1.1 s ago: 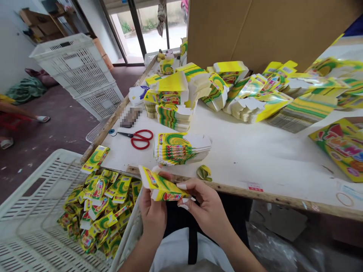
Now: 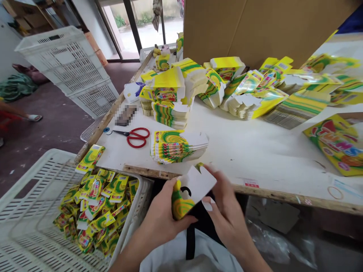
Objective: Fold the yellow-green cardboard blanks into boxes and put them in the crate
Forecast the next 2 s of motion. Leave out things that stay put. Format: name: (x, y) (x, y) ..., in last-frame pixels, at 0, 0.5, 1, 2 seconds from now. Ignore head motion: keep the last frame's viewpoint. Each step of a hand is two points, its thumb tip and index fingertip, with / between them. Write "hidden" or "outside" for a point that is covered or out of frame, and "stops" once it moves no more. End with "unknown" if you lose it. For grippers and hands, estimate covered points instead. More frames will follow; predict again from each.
yellow-green cardboard box blank: (188, 193) (189, 201) (180, 199) hidden
left hand: (195, 217)/(183, 179) (190, 216)/(186, 186) (187, 210)/(176, 182) (164, 215)/(166, 190)
right hand: (205, 196)/(203, 171) (190, 203)/(183, 177) (194, 204)/(179, 198) (194, 146)/(188, 134)

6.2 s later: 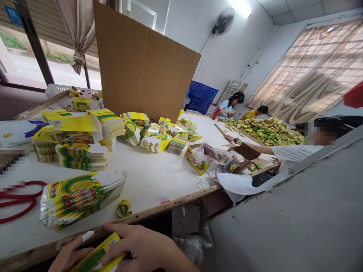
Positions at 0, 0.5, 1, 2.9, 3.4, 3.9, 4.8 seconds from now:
yellow-green cardboard box blank: (101, 257) (90, 245) hidden hidden hidden hidden hidden
yellow-green cardboard box blank: hidden hidden (79, 188) (44, 259) (63, 257) (99, 263) (107, 254)
right hand: outside/(94, 270) outside/(84, 234) (113, 244)/(100, 234) (66, 268)/(78, 241) (88, 244)/(74, 259) (104, 271)/outside (121, 249)/(100, 239)

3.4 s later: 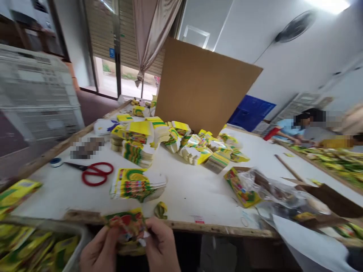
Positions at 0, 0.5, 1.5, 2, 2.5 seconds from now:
yellow-green cardboard box blank: (126, 229) (148, 251) (150, 246) (149, 247) hidden
left hand: (125, 224)/(127, 224) outside/(155, 237) outside/(146, 235) (141, 269)/(149, 226) (46, 257)/(42, 230)
right hand: (144, 229)/(134, 236) (153, 262)/outside (161, 247)/(149, 228) (161, 253)/(154, 243) (159, 198)/(155, 190)

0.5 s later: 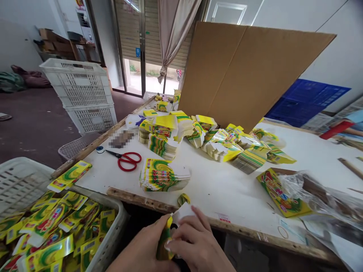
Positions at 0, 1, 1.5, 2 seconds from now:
left hand: (172, 271)/(178, 220) (170, 253)/(170, 218) (166, 244)/(173, 210) (98, 216)/(94, 197)
right hand: (178, 241)/(166, 246) (184, 231)/(173, 212) (184, 236)/(178, 226) (182, 187)/(178, 179)

